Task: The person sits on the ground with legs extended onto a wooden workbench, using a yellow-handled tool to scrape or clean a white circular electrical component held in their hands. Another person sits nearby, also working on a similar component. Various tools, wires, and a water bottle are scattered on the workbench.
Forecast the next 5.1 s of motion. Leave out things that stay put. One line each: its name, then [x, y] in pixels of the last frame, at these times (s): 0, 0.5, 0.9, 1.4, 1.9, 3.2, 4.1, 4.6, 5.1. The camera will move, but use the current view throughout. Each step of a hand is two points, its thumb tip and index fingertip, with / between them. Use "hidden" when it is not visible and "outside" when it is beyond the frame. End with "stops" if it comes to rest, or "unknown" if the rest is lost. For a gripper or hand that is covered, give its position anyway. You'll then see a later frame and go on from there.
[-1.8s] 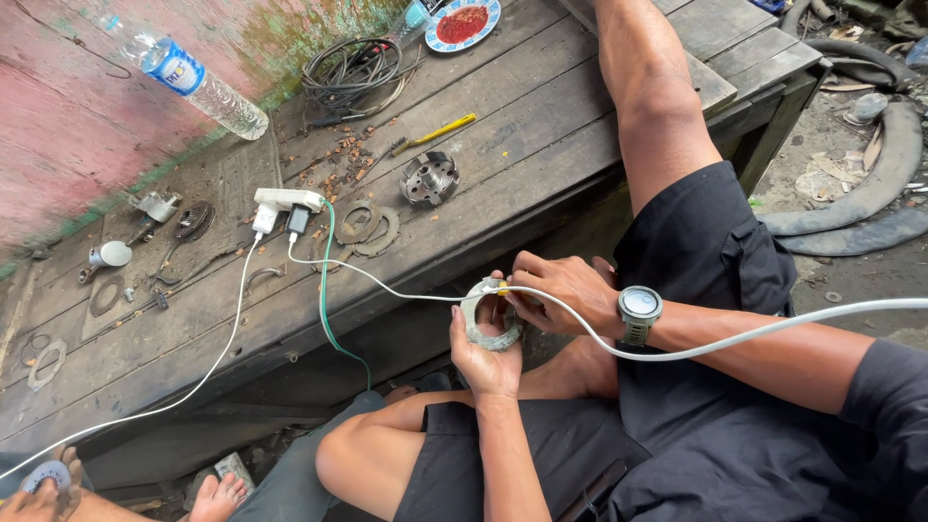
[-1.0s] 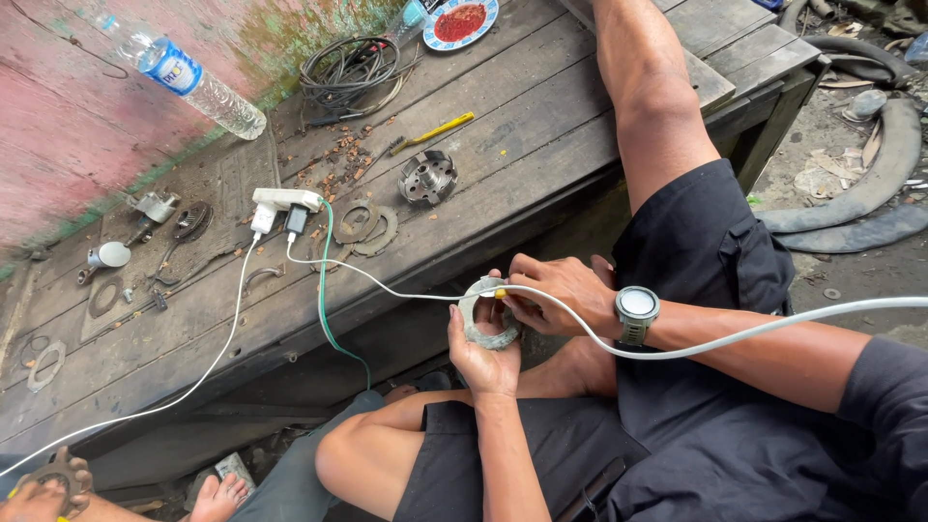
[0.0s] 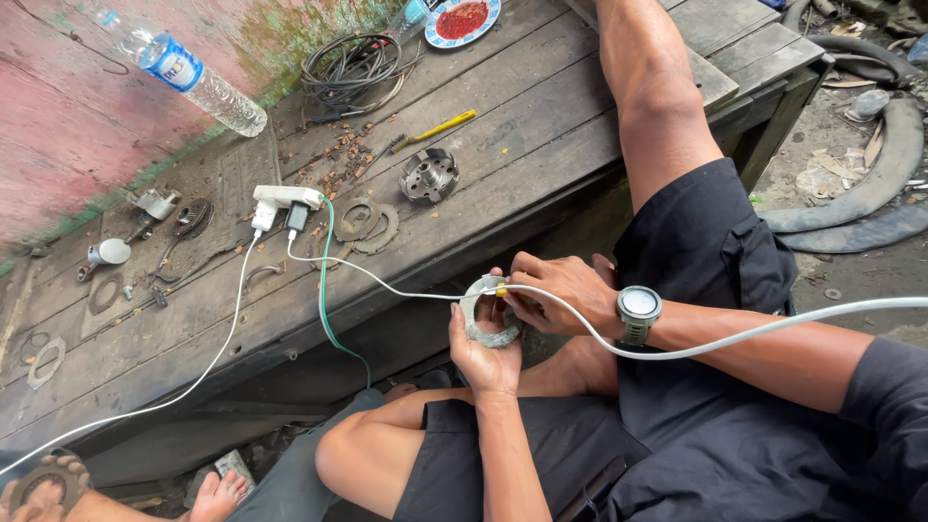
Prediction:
left hand: [452, 304]/[486, 283] [453, 301]/[486, 281] [453, 302]/[487, 281] [452, 303]/[489, 278] [456, 302]/[487, 278] [462, 296]/[497, 267] [458, 310]/[491, 278] stops

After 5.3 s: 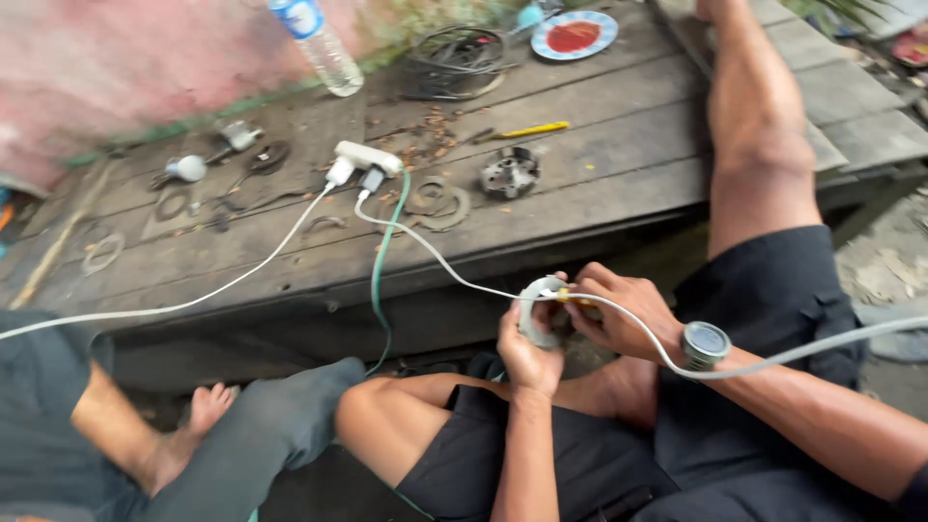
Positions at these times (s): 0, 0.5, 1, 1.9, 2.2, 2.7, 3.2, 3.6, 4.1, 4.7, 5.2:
left hand: [519, 302]/[539, 279] [522, 298]/[539, 286] [526, 300]/[546, 276] [535, 302]/[550, 285] [531, 306]/[549, 285] [530, 305]/[551, 287] [532, 304]/[551, 286] [531, 305]/[547, 292] [534, 300]/[549, 295] [529, 303]/[543, 295] [534, 297]/[546, 286]

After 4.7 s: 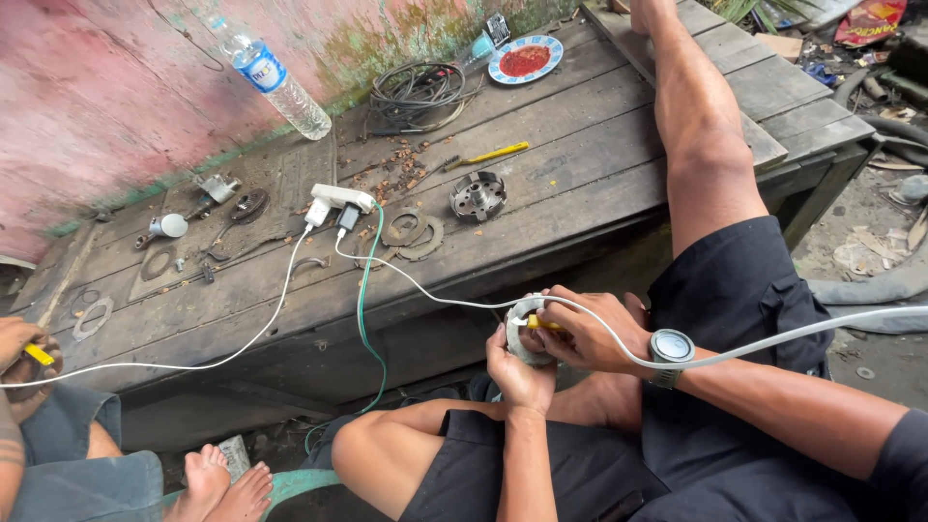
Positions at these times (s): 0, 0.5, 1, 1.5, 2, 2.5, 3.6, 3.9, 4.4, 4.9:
left hand: [500, 324]/[513, 315] [504, 318]/[514, 306] [507, 328]/[518, 321] [505, 328]/[526, 300] stops

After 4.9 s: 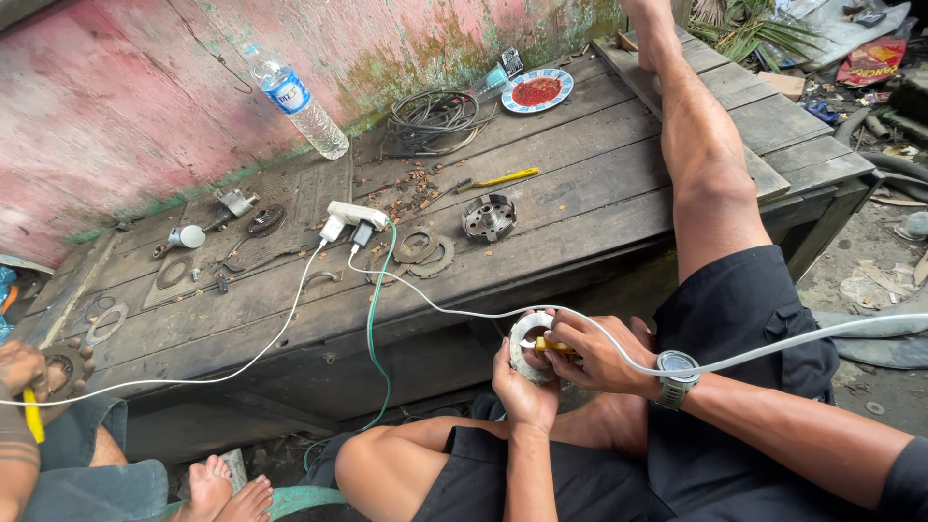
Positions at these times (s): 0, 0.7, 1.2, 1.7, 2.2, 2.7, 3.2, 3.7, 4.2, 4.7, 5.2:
left hand: [509, 339]/[529, 314] [505, 333]/[525, 312] [509, 336]/[530, 320] [509, 335]/[530, 328] [513, 332]/[530, 327] [511, 335]/[527, 334] [516, 338]/[529, 334] [513, 338]/[539, 310] stops

